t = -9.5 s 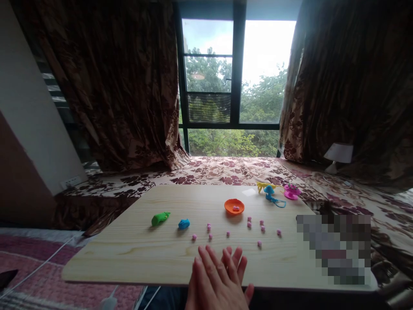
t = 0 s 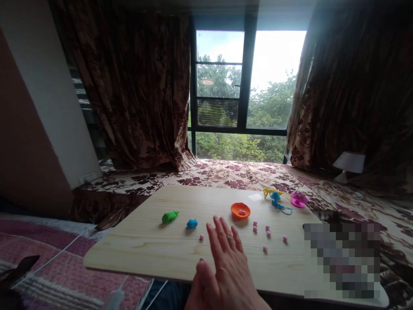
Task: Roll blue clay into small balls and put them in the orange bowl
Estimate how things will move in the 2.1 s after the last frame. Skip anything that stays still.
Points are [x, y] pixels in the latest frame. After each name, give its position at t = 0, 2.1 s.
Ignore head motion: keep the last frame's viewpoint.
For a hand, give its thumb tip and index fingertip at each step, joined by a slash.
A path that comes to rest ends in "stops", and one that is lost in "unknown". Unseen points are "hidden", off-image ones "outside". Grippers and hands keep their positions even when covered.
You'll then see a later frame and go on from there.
left hand: [199, 252]/[227, 238] [193, 257]/[209, 243]
right hand: [197, 280]/[205, 239] [201, 286]/[195, 256]

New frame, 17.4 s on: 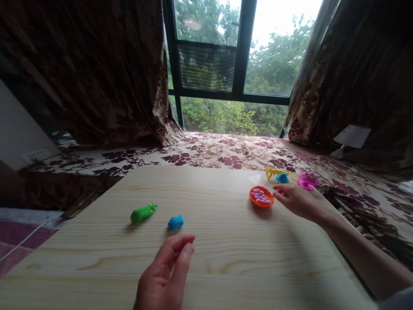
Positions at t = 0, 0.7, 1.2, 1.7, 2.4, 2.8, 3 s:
blue clay lump: [176, 222] [248, 248] hidden hidden hidden hidden hidden
right hand: [274, 195]/[272, 193] [262, 282]/[260, 257] outside/[247, 276] [255, 284]/[245, 255] [245, 256]/[244, 231] outside/[252, 267] [239, 255]/[237, 232]

